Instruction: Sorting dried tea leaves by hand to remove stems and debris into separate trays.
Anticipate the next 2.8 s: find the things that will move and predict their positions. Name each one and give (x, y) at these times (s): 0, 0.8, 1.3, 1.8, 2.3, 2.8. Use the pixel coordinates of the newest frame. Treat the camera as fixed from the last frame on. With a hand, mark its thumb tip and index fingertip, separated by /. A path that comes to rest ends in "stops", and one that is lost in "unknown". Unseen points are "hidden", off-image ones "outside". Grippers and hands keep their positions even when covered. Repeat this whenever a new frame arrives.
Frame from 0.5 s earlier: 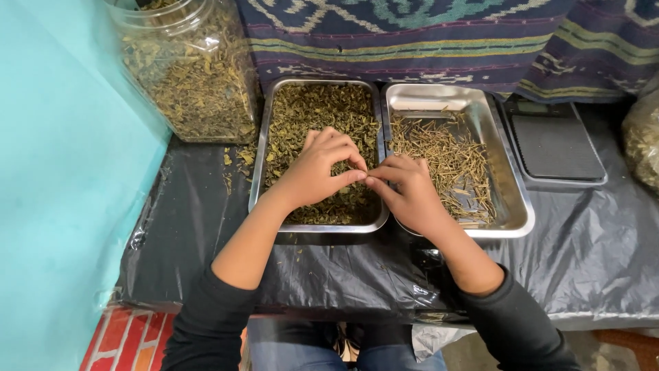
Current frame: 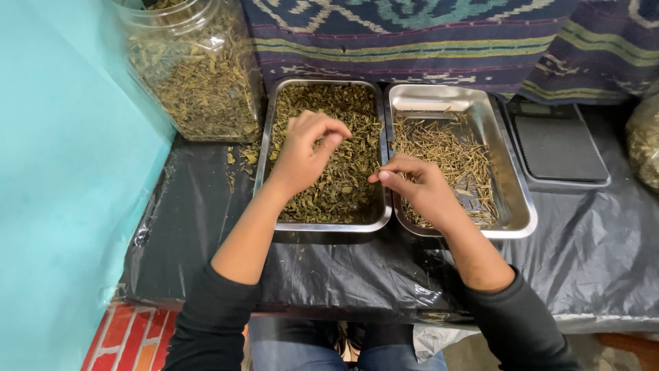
left hand: (341, 134)/(348, 137) (327, 157)/(328, 152) (353, 199)/(364, 179) (334, 156)/(356, 145) (315, 157)/(319, 136) (302, 147)/(321, 133)
right hand: (381, 175)/(374, 179) (442, 136)/(453, 134) (433, 140)/(439, 138) (435, 138)/(440, 137) (429, 140)/(435, 138) (426, 141)/(432, 139)

